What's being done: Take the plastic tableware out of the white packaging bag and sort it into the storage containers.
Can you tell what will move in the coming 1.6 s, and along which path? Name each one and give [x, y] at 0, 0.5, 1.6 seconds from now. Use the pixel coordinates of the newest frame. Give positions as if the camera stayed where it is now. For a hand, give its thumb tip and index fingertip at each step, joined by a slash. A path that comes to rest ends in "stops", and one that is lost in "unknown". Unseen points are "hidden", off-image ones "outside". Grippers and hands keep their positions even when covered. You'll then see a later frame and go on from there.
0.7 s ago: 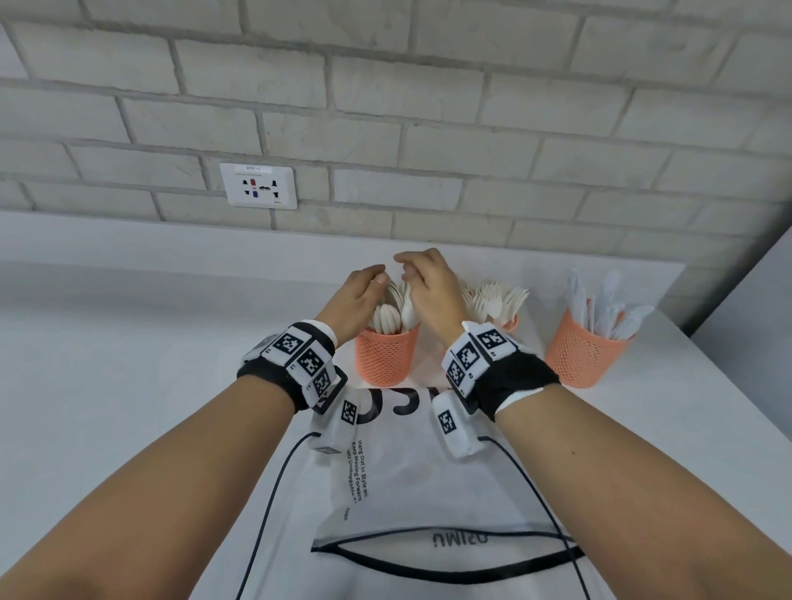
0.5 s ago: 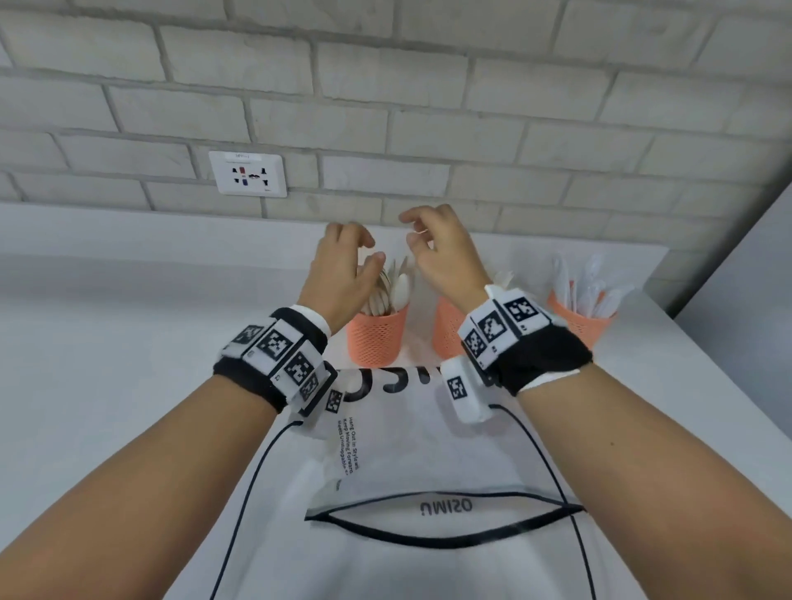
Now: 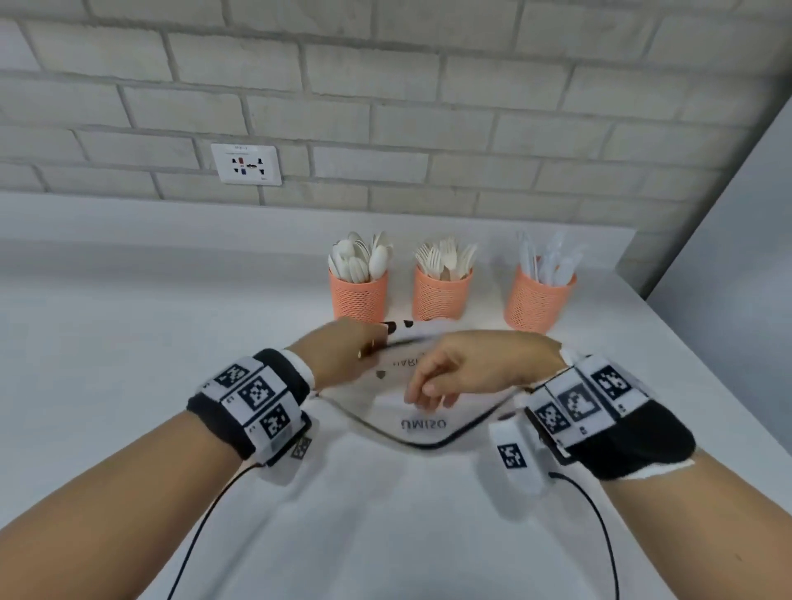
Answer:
white plastic packaging bag with black zipper: [418, 381] [444, 374] [449, 385]
left hand: [374, 353]/[378, 353] [385, 355]/[408, 328] [434, 440]/[441, 407]
right hand: [424, 391]/[409, 403] [437, 386]/[422, 354] [553, 292]/[544, 287]

